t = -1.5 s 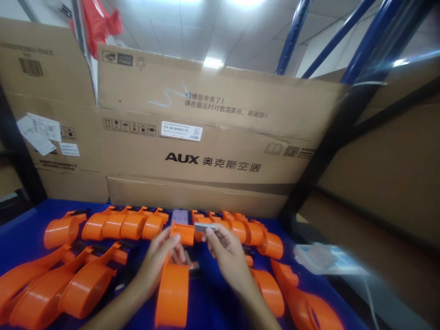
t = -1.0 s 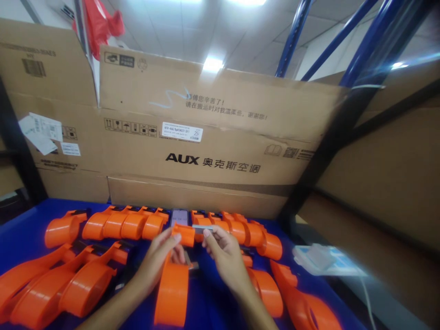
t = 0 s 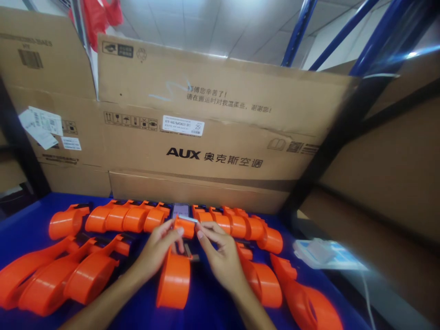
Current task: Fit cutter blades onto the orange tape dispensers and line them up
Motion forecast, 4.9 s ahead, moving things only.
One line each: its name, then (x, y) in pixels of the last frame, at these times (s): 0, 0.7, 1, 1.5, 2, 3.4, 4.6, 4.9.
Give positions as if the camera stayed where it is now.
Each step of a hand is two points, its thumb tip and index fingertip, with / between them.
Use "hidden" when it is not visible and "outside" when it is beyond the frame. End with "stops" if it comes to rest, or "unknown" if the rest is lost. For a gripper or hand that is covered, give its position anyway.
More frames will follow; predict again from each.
orange tape dispenser: (175, 270) (176, 274) (178, 277) (187, 282) (184, 283) (180, 286) (179, 275) (179, 275)
silver cutter blade: (188, 219) (185, 219) (186, 220) (189, 225) (188, 226) (188, 229) (183, 221) (183, 220)
black blade cover: hidden hidden (200, 253) (193, 231) (191, 232) (187, 235) (183, 227) (182, 227)
left hand: (183, 227)/(185, 229) (184, 228)/(184, 230) (185, 230)/(186, 230) (191, 240)/(190, 232) (191, 241)/(190, 230) (189, 243)/(186, 229) (186, 231)/(186, 230) (186, 231)/(187, 230)
right hand: (200, 231)/(192, 224) (195, 269)/(190, 264) (200, 252)/(197, 250) (201, 237)/(195, 224) (200, 239)/(194, 227) (214, 275)/(208, 267) (203, 233)/(205, 225) (200, 232)/(205, 229)

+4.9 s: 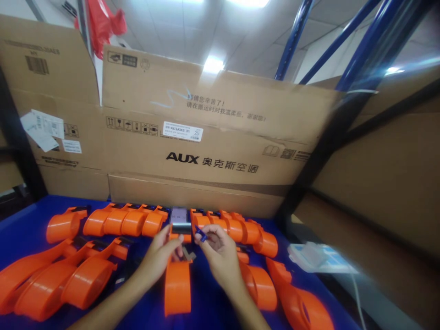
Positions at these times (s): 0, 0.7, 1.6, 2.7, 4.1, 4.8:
orange tape dispenser: (177, 278) (179, 276) (178, 293) (167, 284) (178, 266) (192, 254)
black blade cover: (181, 230) (179, 227) (191, 240) hidden hidden hidden
small blue plastic clip: (201, 235) (191, 233) (198, 246) (175, 229) (171, 223) hidden
left hand: (185, 234)/(185, 234) (182, 231)/(182, 231) (193, 249)/(187, 222) (177, 226)/(179, 218) (171, 221)/(179, 217) (178, 230)/(176, 216)
right hand: (198, 235)/(202, 233) (195, 243)/(191, 225) (202, 233)/(194, 223) (194, 250)/(197, 262) (202, 230)/(190, 224) (198, 235)/(197, 222)

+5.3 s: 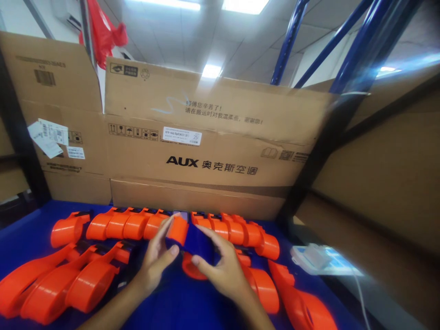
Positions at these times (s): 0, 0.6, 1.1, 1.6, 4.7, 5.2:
orange tape dispenser: (186, 246) (177, 235) (182, 232) (187, 256) (205, 277) (214, 278)
orange tape dispenser: (262, 288) (262, 288) (262, 288) (262, 288) hidden (166, 254)
black blade cover: hidden hidden hidden (196, 216) (211, 253) (213, 250)
left hand: (176, 242)/(173, 216) (180, 237)/(175, 222) (176, 235)/(176, 212) (190, 256)/(184, 219) unknown
right hand: (192, 257)/(196, 225) (191, 256)/(194, 228) (195, 249)/(201, 220) (206, 235)/(211, 253) (202, 284)/(198, 263) (203, 288)/(191, 258)

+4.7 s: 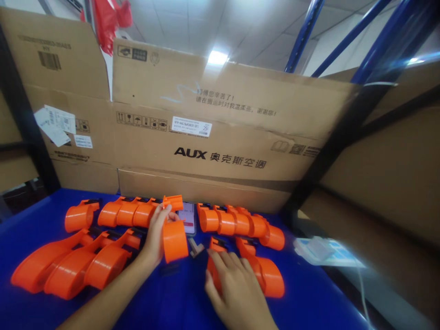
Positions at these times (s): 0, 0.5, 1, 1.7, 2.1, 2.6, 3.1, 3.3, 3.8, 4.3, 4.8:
orange tape dispenser: (217, 264) (226, 266) (237, 269) stops
orange tape dispenser: hidden (178, 242) (173, 240) (176, 242) (177, 244) (177, 247) (177, 247) (178, 250) (181, 258) stops
silver cutter blade: hidden hidden hidden hidden hidden hidden (199, 236) (207, 224) (210, 212) stops
right hand: (211, 270)/(207, 251) (213, 273)/(201, 246) (204, 257)/(192, 239) (197, 258)/(185, 250) (193, 264)/(185, 258) (197, 255)/(192, 261) (203, 236)/(200, 238) (214, 222)/(212, 226) (216, 212)/(214, 213) (220, 213)/(215, 214) (217, 214)/(214, 219)

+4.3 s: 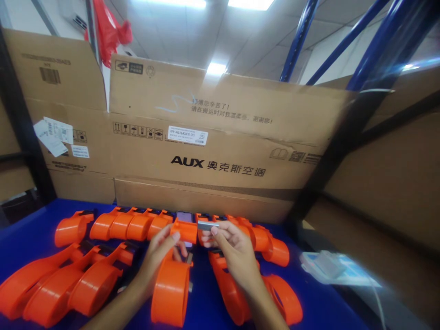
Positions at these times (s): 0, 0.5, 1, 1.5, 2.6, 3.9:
orange tape dispenser: (171, 282) (171, 281) (181, 285) (182, 282) (164, 258) (181, 298)
silver cutter blade: (208, 225) (207, 226) (200, 226) (197, 224) (172, 209) (188, 234)
left hand: (181, 231)/(182, 238) (180, 230)/(182, 239) (186, 236)/(186, 232) (185, 234)/(187, 232) (167, 218)/(166, 228) (194, 251)/(191, 245)
right hand: (215, 228)/(211, 227) (212, 228)/(210, 233) (209, 230)/(206, 227) (211, 231)/(207, 226) (174, 279)/(172, 271) (219, 239)/(211, 226)

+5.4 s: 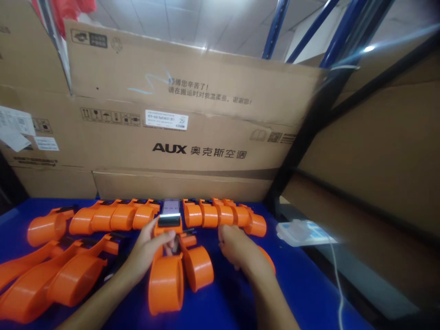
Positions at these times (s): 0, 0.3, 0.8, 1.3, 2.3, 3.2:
orange tape dispenser: (166, 275) (167, 275) (168, 275) (169, 273) (172, 269) (161, 286)
black blade cover: (169, 223) (170, 222) (170, 223) (171, 222) (168, 220) (179, 235)
small blue plastic clip: hidden hidden (211, 244) (206, 215) (181, 221) (187, 244)
left hand: (175, 229)/(172, 229) (175, 230)/(173, 229) (176, 230)/(174, 228) (177, 227)/(176, 226) (174, 223)/(173, 226) (182, 249)/(183, 215)

